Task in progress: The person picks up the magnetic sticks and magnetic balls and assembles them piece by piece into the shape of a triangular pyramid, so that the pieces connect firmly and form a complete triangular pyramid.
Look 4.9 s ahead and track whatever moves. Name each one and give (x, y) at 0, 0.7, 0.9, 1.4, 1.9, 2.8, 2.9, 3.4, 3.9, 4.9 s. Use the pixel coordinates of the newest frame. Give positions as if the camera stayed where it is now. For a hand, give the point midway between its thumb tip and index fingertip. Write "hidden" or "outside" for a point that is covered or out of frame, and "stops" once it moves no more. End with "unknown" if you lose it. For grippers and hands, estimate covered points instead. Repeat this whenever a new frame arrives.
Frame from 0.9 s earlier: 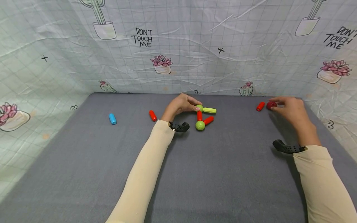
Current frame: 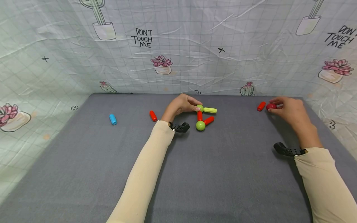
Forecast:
dark red magnetic ball: (271, 108) (263, 107) (262, 107) (259, 107) (253, 107) (237, 109) (236, 110) (230, 111) (224, 113) (221, 113)
right hand: (270, 107) (262, 106) (261, 106) (256, 106) (250, 107) (236, 110) (234, 110) (228, 112) (223, 114) (220, 114)

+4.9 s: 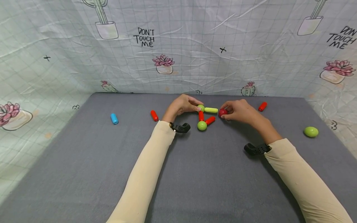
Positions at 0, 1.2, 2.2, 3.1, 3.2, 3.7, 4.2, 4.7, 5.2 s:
left hand: (202, 107) (202, 107) (201, 107) (201, 109) (201, 109) (201, 109) (195, 107) (137, 99) (111, 110)
right hand: (222, 114) (212, 120) stops

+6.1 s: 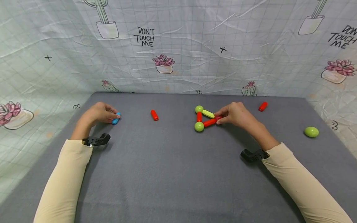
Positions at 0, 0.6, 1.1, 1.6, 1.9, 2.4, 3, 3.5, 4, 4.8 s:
blue magnetic stick: (116, 118) (115, 115) (115, 114) (116, 114) (119, 113) (121, 110) (131, 108) (151, 104) (169, 102) (174, 102)
left hand: (118, 116) (118, 113) (118, 113) (119, 112) (121, 111) (124, 108) (133, 106) (152, 102) (171, 101) (177, 100)

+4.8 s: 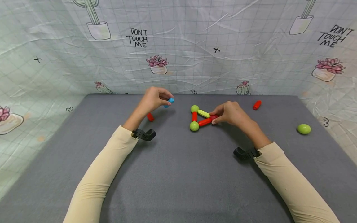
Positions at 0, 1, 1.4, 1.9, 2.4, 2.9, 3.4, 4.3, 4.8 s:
blue magnetic stick: (169, 103) (179, 105) (185, 105) (191, 103) (193, 104) (197, 106) (199, 107) stops
left hand: (171, 101) (181, 105) (186, 106) (192, 103) (194, 103) (198, 106) (198, 107) (196, 108) (196, 109)

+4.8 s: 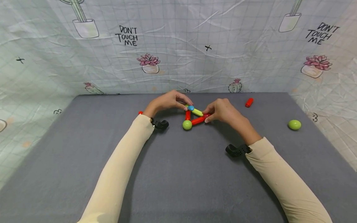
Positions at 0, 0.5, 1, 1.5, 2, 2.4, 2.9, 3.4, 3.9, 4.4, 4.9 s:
right hand: (203, 118) (204, 118) (204, 118) (203, 118) (203, 118) (204, 118) (221, 108) (241, 98) (251, 98) (251, 99) (247, 104)

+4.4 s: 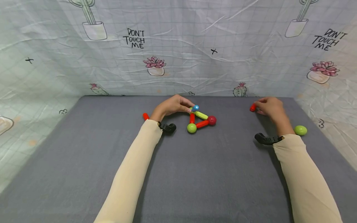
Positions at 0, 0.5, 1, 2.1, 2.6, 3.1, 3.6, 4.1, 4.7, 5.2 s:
red magnetic stick: (253, 108) (252, 107) (250, 107) (237, 105) (233, 106) (221, 103) (217, 107) (213, 109) (213, 110) (212, 111)
right hand: (255, 103) (252, 107) (249, 106) (237, 107) (232, 108) (222, 107) (217, 110) (213, 111) (213, 112) (211, 114)

